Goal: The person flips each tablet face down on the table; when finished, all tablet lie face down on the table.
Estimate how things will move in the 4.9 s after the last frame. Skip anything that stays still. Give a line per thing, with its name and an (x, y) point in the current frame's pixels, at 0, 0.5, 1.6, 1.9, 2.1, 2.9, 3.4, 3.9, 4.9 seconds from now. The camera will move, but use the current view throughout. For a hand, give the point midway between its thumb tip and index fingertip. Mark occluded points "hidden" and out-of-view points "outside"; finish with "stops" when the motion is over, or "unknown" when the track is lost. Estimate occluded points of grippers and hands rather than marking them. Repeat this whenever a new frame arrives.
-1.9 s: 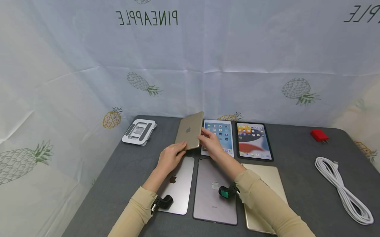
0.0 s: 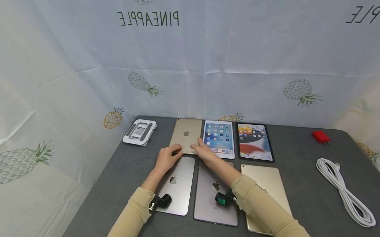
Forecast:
small gold tablet with white front: (218, 139) (218, 139) (218, 139) (218, 139) (218, 139) (219, 136) (221, 134) (223, 133) (220, 130)
left hand: (182, 151) (182, 151) (202, 152) (203, 151) (202, 150) (206, 146) (212, 145) (217, 139) (225, 144)
right hand: (195, 142) (195, 142) (231, 149) (233, 153) (233, 153) (230, 152) (213, 128) (216, 121) (226, 121)

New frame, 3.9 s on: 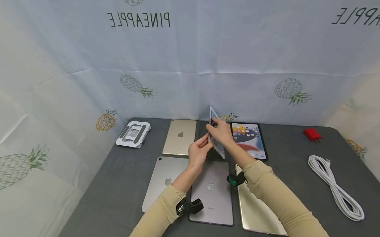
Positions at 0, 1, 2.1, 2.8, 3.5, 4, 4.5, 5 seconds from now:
left hand: (211, 139) (218, 144) (208, 152) (208, 153) (208, 153) (222, 149) (235, 150) (240, 151)
right hand: (210, 121) (220, 121) (229, 137) (224, 140) (224, 139) (234, 132) (255, 138) (268, 153)

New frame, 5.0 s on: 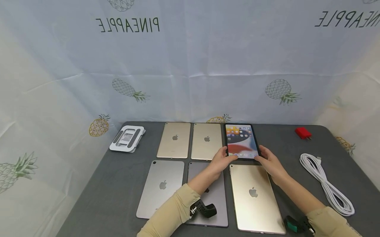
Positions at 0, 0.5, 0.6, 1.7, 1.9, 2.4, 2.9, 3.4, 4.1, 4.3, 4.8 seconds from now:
dark gray tablet with black front: (242, 141) (242, 141) (242, 141) (243, 137) (244, 136) (247, 136) (252, 135) (253, 135) (246, 137) (246, 137) (246, 140)
left hand: (233, 152) (231, 150) (230, 150) (238, 139) (241, 139) (250, 145) (255, 156) (255, 155) (243, 154) (243, 155) (242, 158)
right hand: (260, 152) (261, 153) (260, 153) (240, 124) (239, 121) (245, 122) (254, 121) (256, 121) (259, 126) (259, 127) (263, 135)

